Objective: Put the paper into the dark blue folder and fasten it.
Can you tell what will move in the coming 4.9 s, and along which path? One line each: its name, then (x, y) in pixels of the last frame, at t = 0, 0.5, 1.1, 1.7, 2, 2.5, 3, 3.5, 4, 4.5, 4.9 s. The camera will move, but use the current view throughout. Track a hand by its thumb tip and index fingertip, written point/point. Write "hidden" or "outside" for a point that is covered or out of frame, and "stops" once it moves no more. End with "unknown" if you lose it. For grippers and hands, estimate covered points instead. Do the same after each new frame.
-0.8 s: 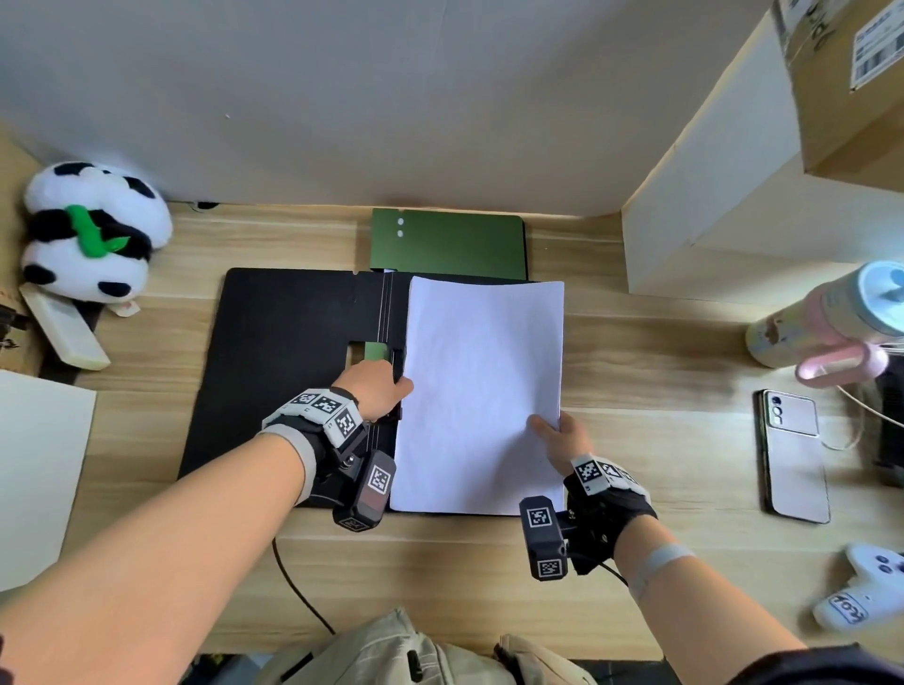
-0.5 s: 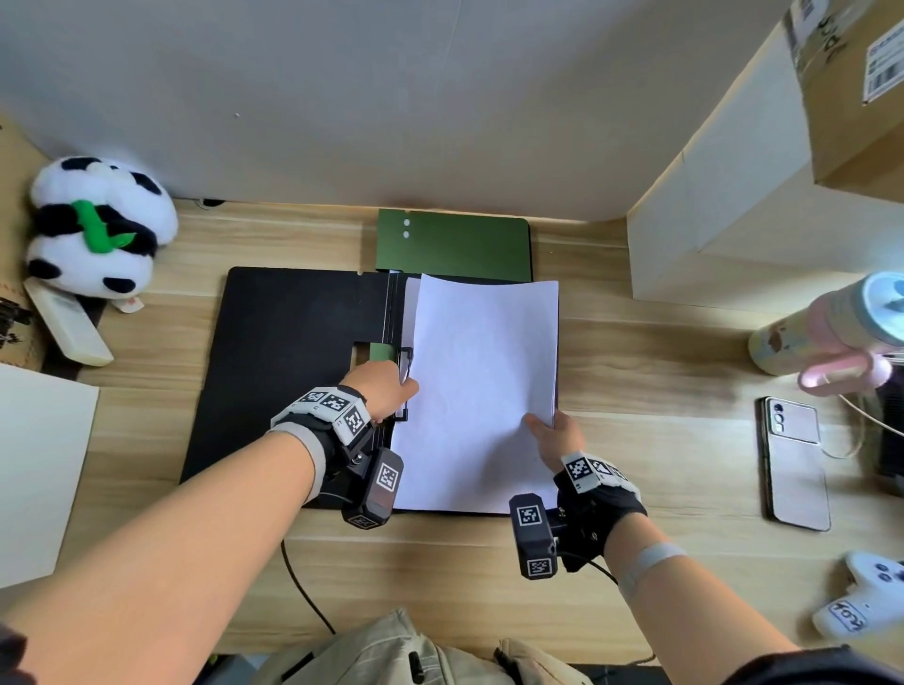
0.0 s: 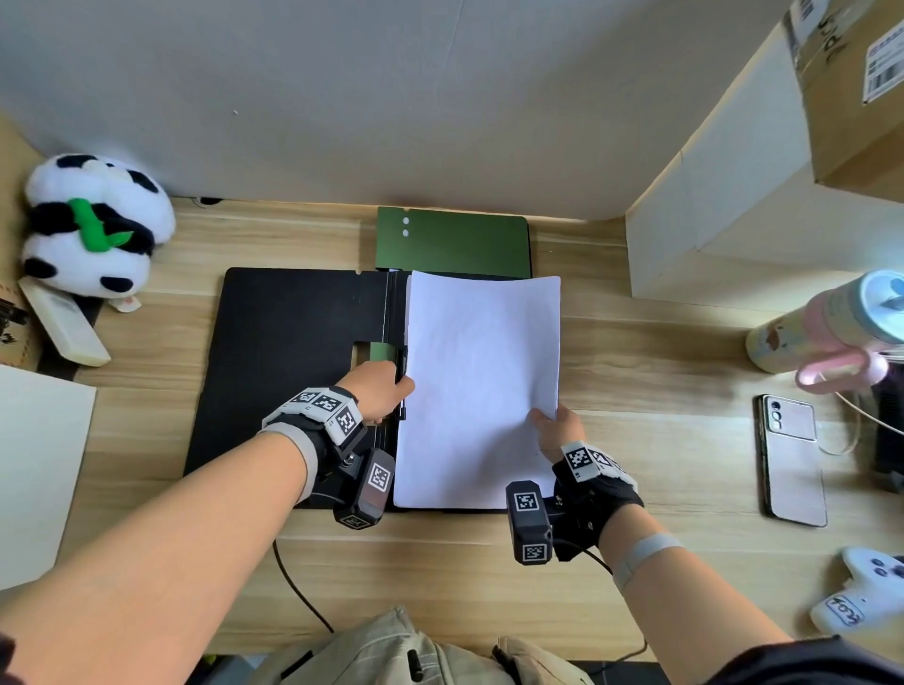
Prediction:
left hand: (404, 379)/(388, 395) (400, 380)/(390, 395) (408, 379)/(392, 399) (409, 379)/(394, 397) (405, 377)/(393, 396) (402, 378)/(392, 398) (405, 377)/(393, 397) (404, 378)/(394, 396) (404, 378)/(393, 399) (335, 369)/(330, 401) (210, 427)/(228, 429)
right hand: (535, 408)/(544, 406) (536, 413)/(538, 410) (533, 406)/(530, 402) (534, 407)/(529, 402) (538, 403)/(543, 396) (541, 408)/(536, 399) (543, 415)/(542, 418) (544, 413)/(541, 414) (538, 410)/(532, 402) (530, 398)/(524, 385) (335, 424)/(344, 410)

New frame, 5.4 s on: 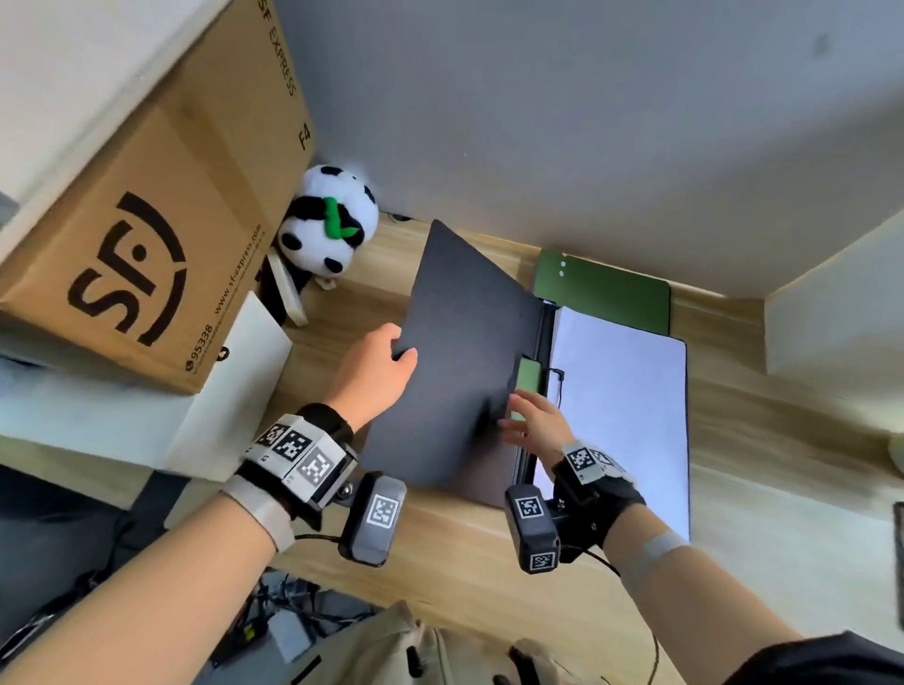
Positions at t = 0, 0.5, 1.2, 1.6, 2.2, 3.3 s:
dark blue clip folder: (523, 390) (620, 410) (603, 397) (591, 354) (587, 353) (565, 350)
left hand: (412, 346)/(403, 347) (601, 357)/(602, 380) (550, 429)/(521, 403) (538, 378)/(527, 364) (533, 381)/(520, 350) (517, 348)/(517, 319)
right hand: (508, 397)/(507, 395) (723, 395)/(689, 409) (696, 470)/(686, 455) (670, 423)/(660, 414) (665, 399)/(666, 396) (639, 345)/(642, 345)

